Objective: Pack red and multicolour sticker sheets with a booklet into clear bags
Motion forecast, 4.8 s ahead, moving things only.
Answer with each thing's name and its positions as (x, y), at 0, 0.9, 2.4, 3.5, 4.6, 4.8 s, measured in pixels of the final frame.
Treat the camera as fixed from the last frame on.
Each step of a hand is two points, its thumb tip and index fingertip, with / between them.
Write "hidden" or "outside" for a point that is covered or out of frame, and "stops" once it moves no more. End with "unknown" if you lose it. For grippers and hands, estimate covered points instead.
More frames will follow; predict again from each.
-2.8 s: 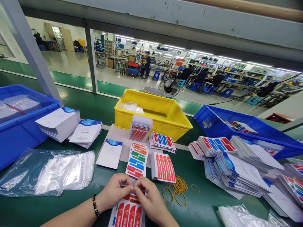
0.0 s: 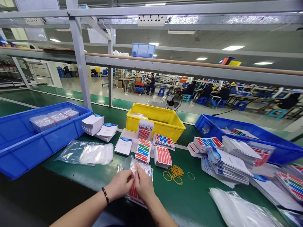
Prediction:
clear zip bag: (133, 172) (131, 175) (122, 178) (143, 178) stops
white and blue booklet: (124, 146) (124, 146) (124, 145) (141, 170) (147, 169) (148, 166)
multicolour sticker sheet: (143, 151) (143, 151) (143, 151) (155, 141) (138, 163) (137, 163)
left hand: (134, 177)/(132, 183) (138, 174)/(132, 181) (114, 157)/(123, 166) (141, 158)/(144, 164) (141, 154)/(143, 160) (141, 154)/(143, 159)
right hand: (137, 173)/(133, 162) (140, 171)/(139, 180) (126, 154)/(125, 157) (162, 137)/(159, 142) (161, 161)/(160, 159) (164, 160)/(160, 158)

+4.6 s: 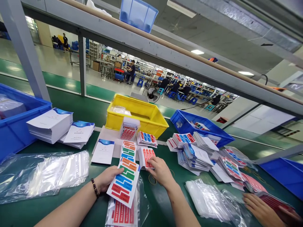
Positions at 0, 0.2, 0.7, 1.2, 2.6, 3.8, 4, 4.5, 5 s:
clear zip bag: (134, 205) (134, 205) hidden hidden (123, 193) (126, 193) (124, 194) (123, 200) (127, 195)
multicolour sticker sheet: (124, 181) (123, 181) (119, 181) (124, 188) (145, 155) hidden hidden hidden hidden
red sticker sheet: (149, 157) (148, 157) (126, 169) (124, 173) (133, 164) (125, 196) (124, 197) (122, 202) (127, 198)
left hand: (127, 169)/(130, 174) (127, 169)/(129, 173) (122, 160)/(128, 166) (125, 165)/(129, 167) (126, 172)/(123, 177) (128, 168)/(124, 172) (126, 169)/(123, 174) (127, 174)/(126, 178) (137, 226)/(142, 193)
right hand: (148, 167)/(147, 164) (151, 166)/(146, 164) (131, 180)/(124, 175) (134, 172)/(132, 163) (141, 158)/(140, 152) (130, 169)/(131, 173) (130, 169)/(132, 174) (128, 174)/(129, 179) (140, 161)/(137, 163)

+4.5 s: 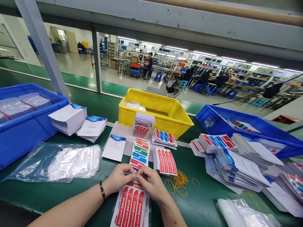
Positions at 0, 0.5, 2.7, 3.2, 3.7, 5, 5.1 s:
stack of filled sticker bags: (132, 213) (132, 213) (115, 213) (131, 182) (136, 186) (143, 126) (143, 127)
clear zip bag: (130, 204) (136, 199) hidden hidden hidden hidden hidden
red sticker sheet: (130, 206) (136, 202) hidden hidden hidden hidden hidden
left hand: (136, 175)/(135, 179) outside/(153, 200) unknown
right hand: (137, 175)/(138, 181) (152, 163)/(149, 164) (128, 226)/(139, 190) (137, 192)/(148, 173) (141, 191)/(138, 184) (154, 117)/(153, 116) (159, 124)/(161, 120)

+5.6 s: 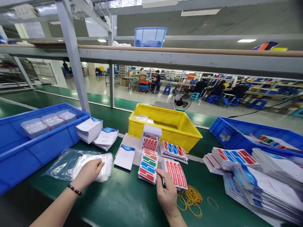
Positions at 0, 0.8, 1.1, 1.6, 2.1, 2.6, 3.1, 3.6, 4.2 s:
clear zip bag: (97, 166) (126, 181) (131, 186) (130, 186) (142, 186) (141, 201) (142, 214) (130, 213) hidden
white and blue booklet: (125, 156) (125, 156) (125, 156) (125, 156) (125, 156) (125, 156) (125, 156) (122, 153) (140, 198)
left hand: (105, 163)/(102, 170) (141, 189)/(139, 193) (146, 175)/(143, 183) (145, 182)/(140, 189) (144, 184)/(139, 187) (142, 183)/(145, 183) (142, 209)/(143, 214) (147, 214)/(145, 213) (142, 201)/(148, 202)
right hand: (158, 177)/(154, 172) (145, 185)/(139, 174) (145, 185)/(140, 174) (145, 189)/(143, 191) (150, 179)/(149, 187) (150, 186)/(149, 192) (141, 174)/(138, 177) (130, 164)/(127, 164) (156, 173)/(154, 167)

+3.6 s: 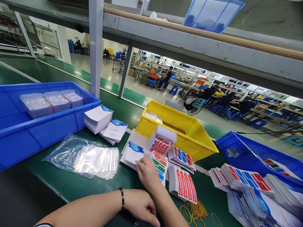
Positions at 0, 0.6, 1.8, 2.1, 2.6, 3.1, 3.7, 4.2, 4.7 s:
clear zip bag: (141, 223) hidden (184, 226) (184, 226) (184, 226) (184, 226) (162, 221) (155, 214) (154, 212)
white and blue booklet: (134, 153) (157, 215) hidden hidden hidden hidden hidden hidden hidden
multicolour sticker sheet: (160, 166) (160, 166) (153, 195) (153, 195) (150, 199) (153, 209) hidden hidden hidden
red sticker sheet: (186, 185) (186, 185) (186, 183) (186, 183) (159, 186) (154, 191) (170, 180) (156, 194) (149, 215)
left hand: (158, 226)/(155, 224) (156, 214)/(162, 215) (160, 184)/(159, 188) (160, 183)/(159, 187) (155, 172)/(161, 183) (161, 187)/(160, 188) (157, 199)/(158, 206) (158, 187)/(156, 191) (160, 188)/(153, 187)
right hand: (140, 165)/(137, 164) (171, 183)/(169, 176) (195, 185)/(195, 185) (192, 186)/(196, 193) (172, 189)/(170, 189) (169, 187)/(168, 183) (188, 182)/(185, 177) (170, 186)/(166, 179) (163, 192)/(160, 184)

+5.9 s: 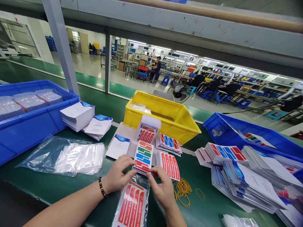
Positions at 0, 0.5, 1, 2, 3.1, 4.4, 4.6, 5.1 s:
clear zip bag: hidden (82, 160) (130, 178) (125, 182) (134, 195) (126, 205) (129, 204) (152, 211)
multicolour sticker sheet: (143, 156) (143, 156) (143, 156) (143, 156) (143, 156) (142, 157) (143, 156) (137, 190)
left hand: (135, 172)/(137, 169) (88, 163)/(83, 165) (128, 178)/(124, 184) (140, 174)/(133, 183) (134, 185)/(130, 187) (133, 218)/(130, 218) (141, 188)/(141, 200) (139, 192)/(144, 193)
right hand: (147, 174)/(147, 176) (148, 172)/(146, 175) (136, 179)/(132, 166) (139, 177)/(138, 184) (146, 189)/(152, 196) (144, 171)/(139, 162) (148, 167)/(142, 164) (169, 163)/(164, 163)

